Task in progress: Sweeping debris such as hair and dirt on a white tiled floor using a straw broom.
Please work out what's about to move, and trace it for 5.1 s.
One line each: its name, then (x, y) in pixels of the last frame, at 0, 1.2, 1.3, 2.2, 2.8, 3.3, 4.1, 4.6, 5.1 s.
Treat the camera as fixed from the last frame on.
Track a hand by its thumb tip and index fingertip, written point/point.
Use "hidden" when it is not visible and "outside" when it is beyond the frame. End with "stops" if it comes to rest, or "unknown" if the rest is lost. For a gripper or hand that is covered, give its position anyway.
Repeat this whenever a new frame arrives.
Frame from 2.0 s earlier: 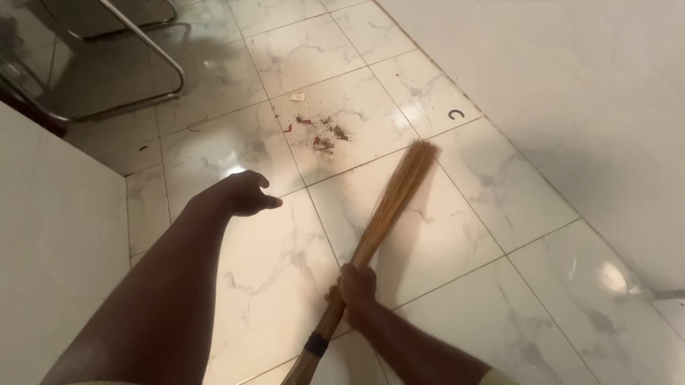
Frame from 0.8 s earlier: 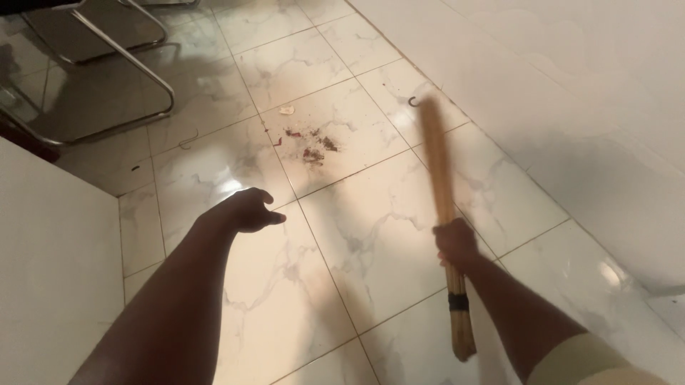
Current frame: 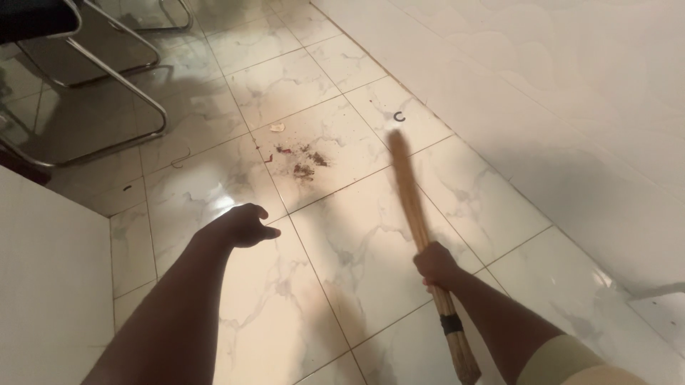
straw hand broom: (430, 257) (491, 172) (491, 194) (460, 171) (407, 211) (431, 178) (383, 180) (299, 211) (282, 234)
black C-shaped scrap: (399, 117) (399, 117) (399, 117) (399, 117) (333, 119) (285, 136) stops
left hand: (276, 234)/(262, 217) (287, 196)/(276, 209) (278, 200)/(262, 216) (263, 220)/(247, 217) (207, 241)/(190, 234) (225, 230)/(209, 222) (215, 230)/(199, 220) (189, 233)/(174, 222) (157, 245)/(138, 239)
right hand: (415, 258)/(425, 263) (511, 213)/(504, 170) (508, 230)/(500, 190) (469, 209)/(467, 174) (427, 257)/(415, 221) (452, 225)/(456, 187) (410, 222)/(406, 188) (345, 278)/(335, 238) (330, 286)/(314, 254)

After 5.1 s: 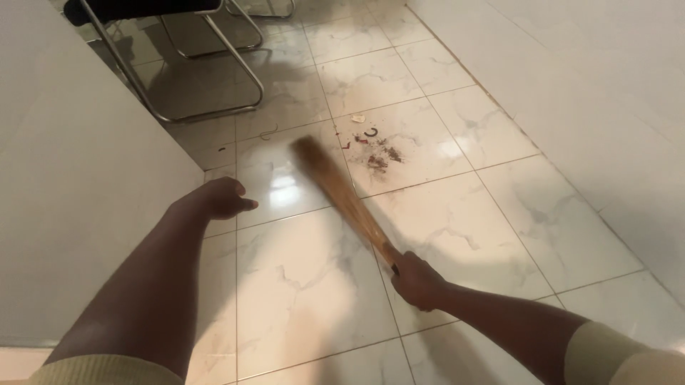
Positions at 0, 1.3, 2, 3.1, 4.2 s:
straw hand broom: (360, 219) (242, 247) (211, 199) (315, 199) (343, 250)
thin curled strand: (268, 133) (268, 133) (268, 133) (335, 97) (362, 105)
left hand: (254, 206)/(240, 198) (191, 194)/(183, 203) (185, 192)/(179, 200) (231, 189)/(222, 193) (285, 187)/(278, 186)
right hand: (396, 278)/(385, 244) (270, 292)/(269, 258) (228, 234)/(231, 212) (314, 254)/(323, 237) (380, 310)/(381, 281)

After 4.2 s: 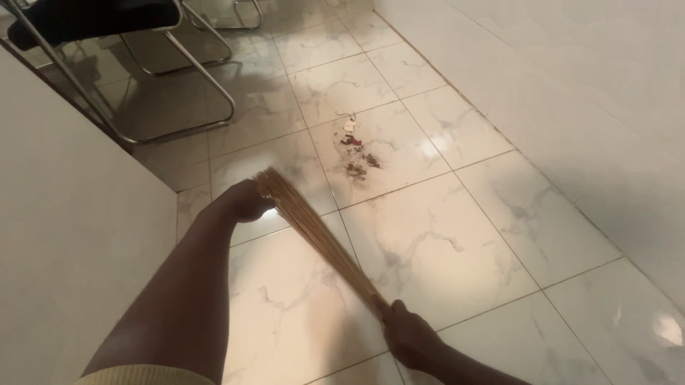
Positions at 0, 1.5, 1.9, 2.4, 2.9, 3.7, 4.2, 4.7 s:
straw hand broom: (342, 264) (452, 252) (478, 219) (504, 223) (551, 225) (493, 232) (442, 205) (325, 244)
pile of brown dirt and hair: (360, 163) (360, 163) (395, 144) (403, 148) stops
left hand: (276, 204)/(268, 203) (277, 213)/(266, 206) (274, 215)/(263, 212) (281, 212)/(270, 210) (294, 211)/(283, 203) (294, 210)/(282, 203) (283, 214)/(272, 206) (276, 215)/(268, 211)
right hand: (387, 324)/(384, 293) (525, 289)/(537, 278) (543, 267)/(564, 271) (604, 252)/(628, 249) (663, 254)/outside (584, 264)/(605, 263) (489, 241)/(514, 255) (386, 298)/(370, 263)

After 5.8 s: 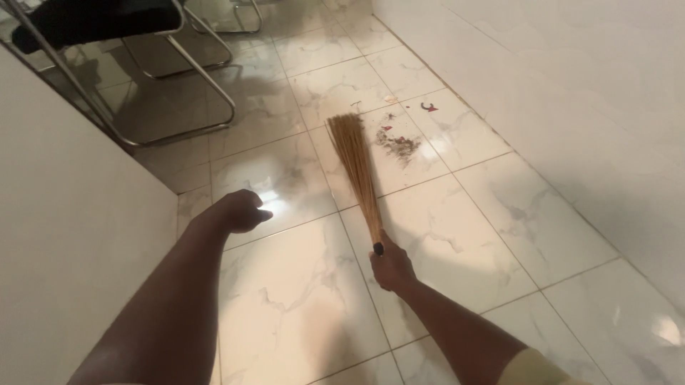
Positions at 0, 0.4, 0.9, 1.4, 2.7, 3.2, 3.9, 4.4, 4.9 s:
straw hand broom: (366, 199) (342, 231) (450, 194) (430, 181) (400, 221) (392, 241) (332, 248) (359, 217) (342, 215)
pile of brown dirt and hair: (399, 145) (399, 145) (424, 136) (444, 129) (392, 129) stops
left hand: (269, 214)/(257, 205) (289, 211)/(277, 201) (290, 214)/(279, 204) (302, 218)/(291, 206) (295, 216)/(285, 204) (292, 215)/(281, 205) (292, 213)/(282, 202) (295, 214)/(283, 204) (284, 213)/(273, 205)
right hand: (370, 254)/(379, 229) (373, 293)/(378, 264) (481, 258)/(479, 232) (446, 254)/(456, 230) (369, 295)/(398, 269) (349, 324)/(382, 295) (365, 328)/(369, 293) (385, 280)/(392, 248) (363, 270)/(369, 239)

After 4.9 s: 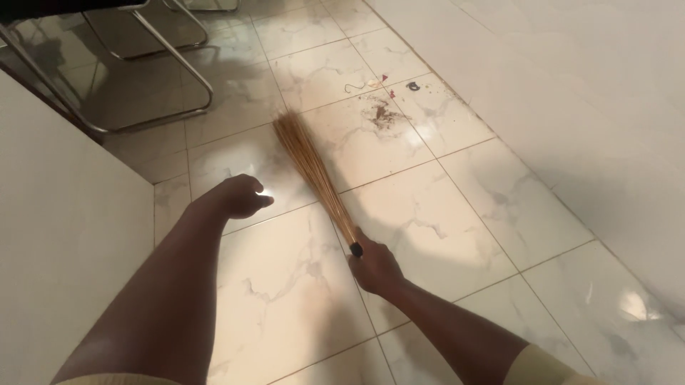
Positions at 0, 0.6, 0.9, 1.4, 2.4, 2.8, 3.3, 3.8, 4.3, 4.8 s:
straw hand broom: (330, 201) (302, 193) (244, 197) (205, 183) (178, 173) (206, 173) (192, 174) (170, 169) (188, 192) (230, 193)
left hand: (270, 200)/(259, 192) (273, 196)/(261, 191) (249, 161)/(244, 175) (234, 181)/(233, 188) (154, 194)/(157, 201) (188, 166)/(185, 173) (220, 123)/(207, 127) (222, 139)/(213, 140) (160, 165)/(161, 174) (166, 171)/(159, 176)
right hand: (351, 256)/(357, 225) (318, 259)/(325, 224) (279, 258)/(281, 223) (235, 213)/(246, 222) (200, 220)/(205, 191) (220, 221)/(224, 208) (226, 218)/(229, 214) (220, 201)/(221, 205) (217, 236)/(221, 229) (262, 243)/(268, 230)

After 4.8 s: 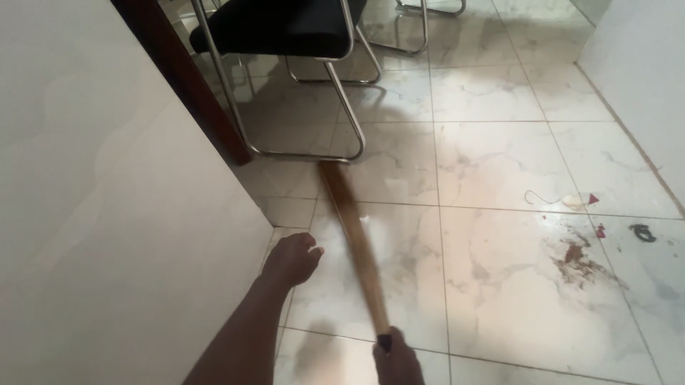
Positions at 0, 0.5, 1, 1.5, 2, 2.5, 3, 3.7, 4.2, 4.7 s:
straw hand broom: (364, 269) (388, 267) (368, 293) (385, 287) (423, 265) (407, 266) (449, 255) (450, 253) (537, 277) (494, 265)
left hand: (320, 250)/(311, 249) (345, 243)/(335, 239) (355, 243)/(344, 243) (357, 242)/(351, 240) (357, 240)/(345, 233) (349, 244)/(338, 237) (349, 244)/(338, 236) (353, 253)/(342, 245) (362, 253)/(351, 245) (373, 255)/(362, 246)
right hand: (377, 346)/(388, 330) (406, 341)/(420, 317) (413, 367)/(418, 336) (437, 371)/(440, 337) (451, 349)/(461, 319) (425, 345)/(437, 321) (444, 329)/(458, 306) (452, 326)/(474, 305) (576, 369)/(587, 337) (538, 341)/(544, 310)

